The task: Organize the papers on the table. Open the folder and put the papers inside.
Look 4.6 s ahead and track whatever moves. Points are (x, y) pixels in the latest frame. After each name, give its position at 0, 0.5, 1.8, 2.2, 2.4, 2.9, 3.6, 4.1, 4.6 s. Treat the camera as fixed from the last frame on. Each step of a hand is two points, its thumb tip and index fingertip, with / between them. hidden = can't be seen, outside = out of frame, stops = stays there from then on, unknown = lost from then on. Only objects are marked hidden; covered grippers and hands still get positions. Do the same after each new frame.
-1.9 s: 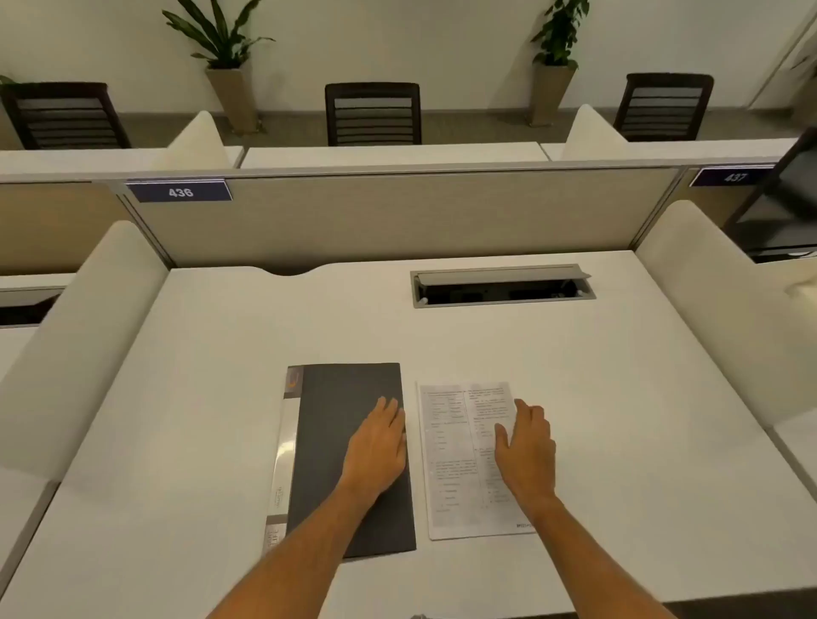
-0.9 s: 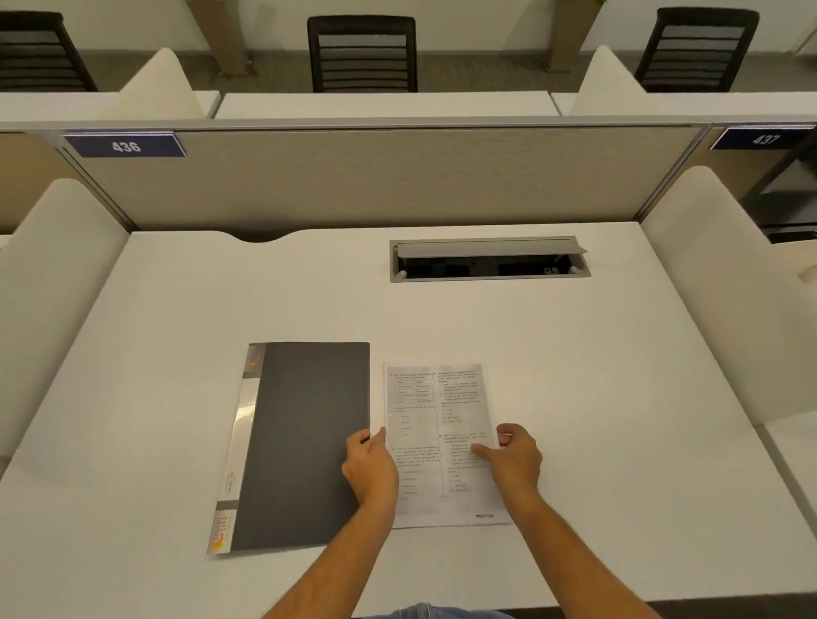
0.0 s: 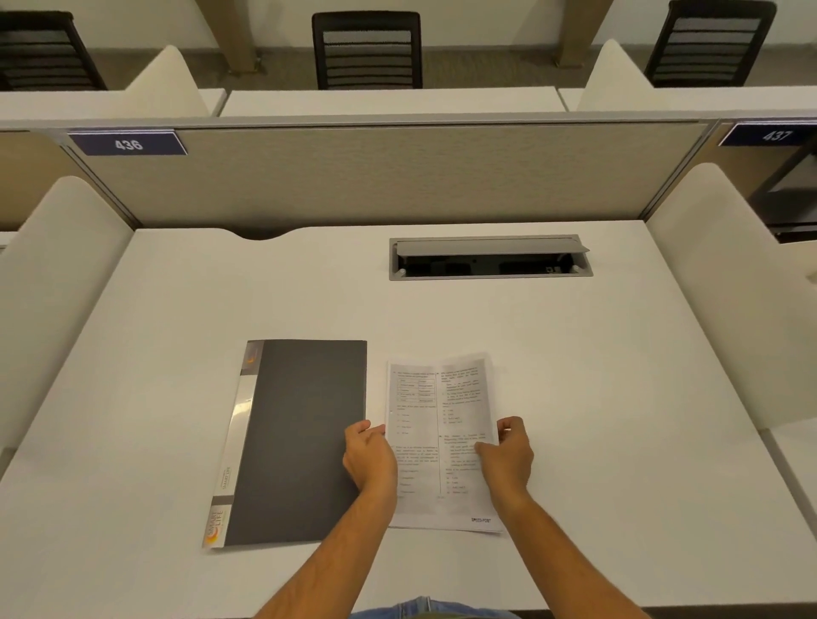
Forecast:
stack of printed papers: (442, 442) (438, 439) (468, 402) (455, 391) (436, 405) (403, 420) (459, 412) (442, 429) (431, 443)
left hand: (372, 434)/(370, 424) (385, 436)/(375, 421) (434, 403)/(426, 382) (418, 385)/(421, 380) (406, 383)/(405, 371) (361, 391)/(362, 376) (423, 414)/(433, 416) (364, 455)/(355, 411) (259, 546)/(269, 496)
right hand: (480, 450)/(493, 434) (473, 444)/(470, 421) (482, 414)/(482, 403) (488, 404)/(488, 393) (488, 398)/(482, 389) (455, 417)/(453, 397) (478, 437)/(486, 417) (480, 431)/(479, 418) (463, 450)/(466, 431)

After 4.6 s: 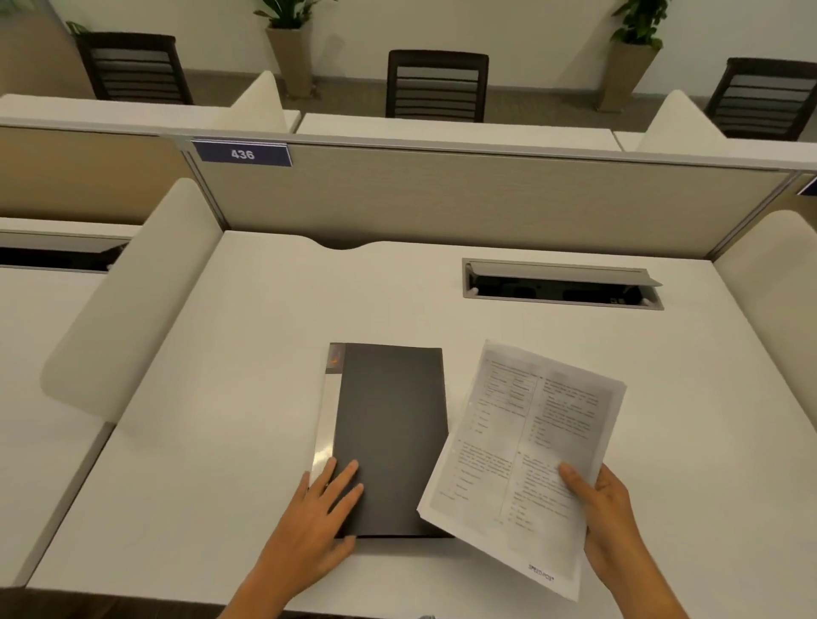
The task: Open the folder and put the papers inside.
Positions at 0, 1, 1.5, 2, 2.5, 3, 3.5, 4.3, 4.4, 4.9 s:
stack of printed papers: (525, 457) (413, 456) (403, 459) (401, 458) (401, 459) (399, 458) (394, 444) stops
dark grey clip folder: (380, 437) (302, 435) stops
left hand: (353, 542)/(360, 494) (247, 517)/(261, 527) (283, 488)/(294, 485) (319, 473)/(324, 451) (317, 437)/(319, 425) (314, 395)/(317, 378) (318, 470)/(314, 452) (340, 522)/(326, 460) (339, 525)/(330, 463) (331, 519)/(326, 467)
right hand: (563, 465)/(563, 447) (441, 459)/(443, 444) (431, 456)/(432, 445) (430, 455)/(432, 442) (430, 454)/(431, 441) (431, 455)/(430, 442) (423, 436)/(420, 423) (420, 430)/(437, 419) (422, 431)/(439, 420) (442, 431)/(437, 432)

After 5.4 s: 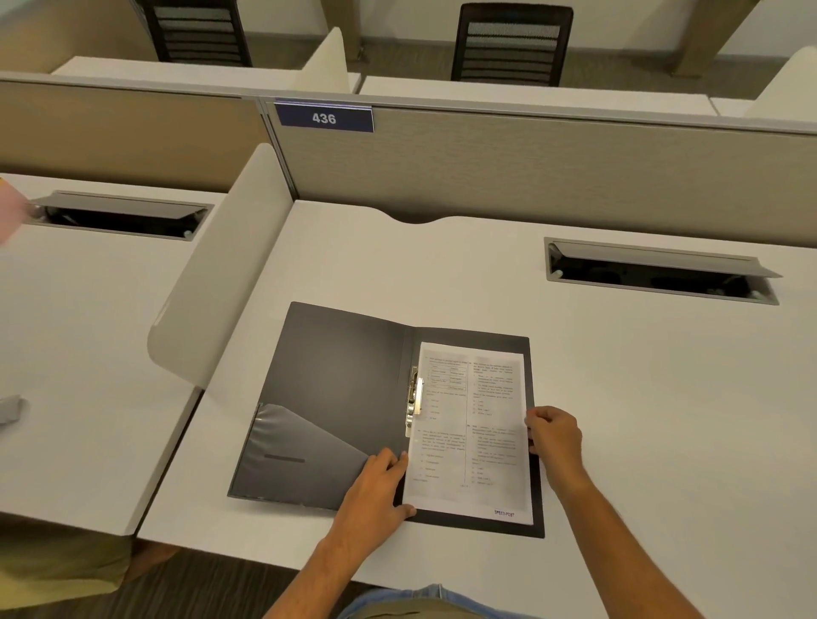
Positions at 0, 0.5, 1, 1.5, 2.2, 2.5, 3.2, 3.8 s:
left hand: (417, 502)/(411, 453) (416, 503)/(408, 451) (417, 506)/(407, 452) (400, 409)/(394, 390) (407, 375)/(406, 378) (410, 411)/(405, 413) (416, 444)/(412, 430) (339, 417)/(334, 400)
right hand: (530, 416)/(524, 421) (526, 421)/(523, 414) (524, 422)/(521, 410) (476, 434)/(484, 403) (467, 466)/(461, 418) stops

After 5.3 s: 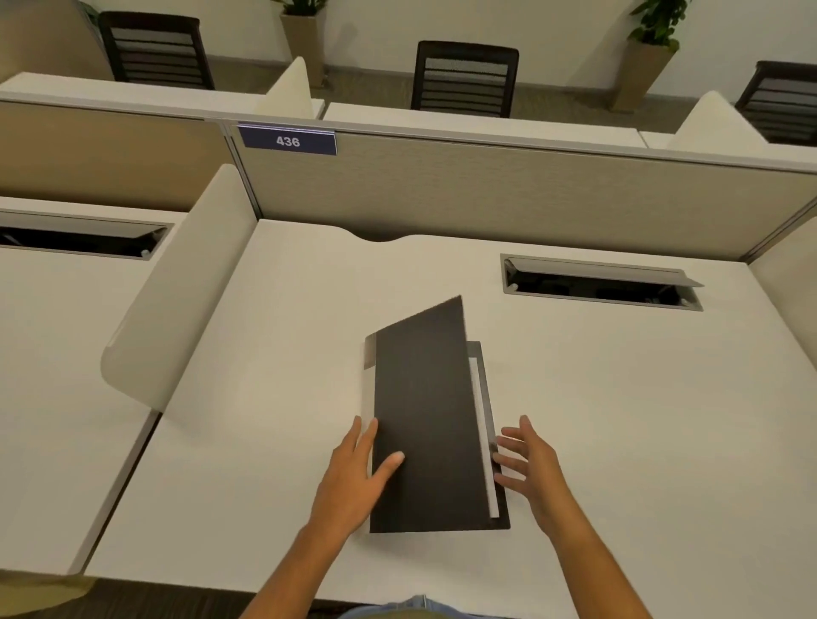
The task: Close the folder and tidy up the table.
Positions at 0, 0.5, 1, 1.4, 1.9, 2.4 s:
dark grey clip folder: (428, 425) (431, 431) (436, 387) (443, 329) (446, 301) (455, 295)
left hand: (400, 452)/(372, 414) (419, 487)/(378, 424) (420, 438)/(389, 378) (428, 372)/(400, 322) (428, 343)/(405, 296) (455, 264)/(430, 238)
right hand: (518, 422)/(501, 432) (456, 482)/(474, 438) (429, 470)/(463, 405) (436, 387)/(464, 348) (444, 349)/(463, 322) (464, 289)/(472, 248)

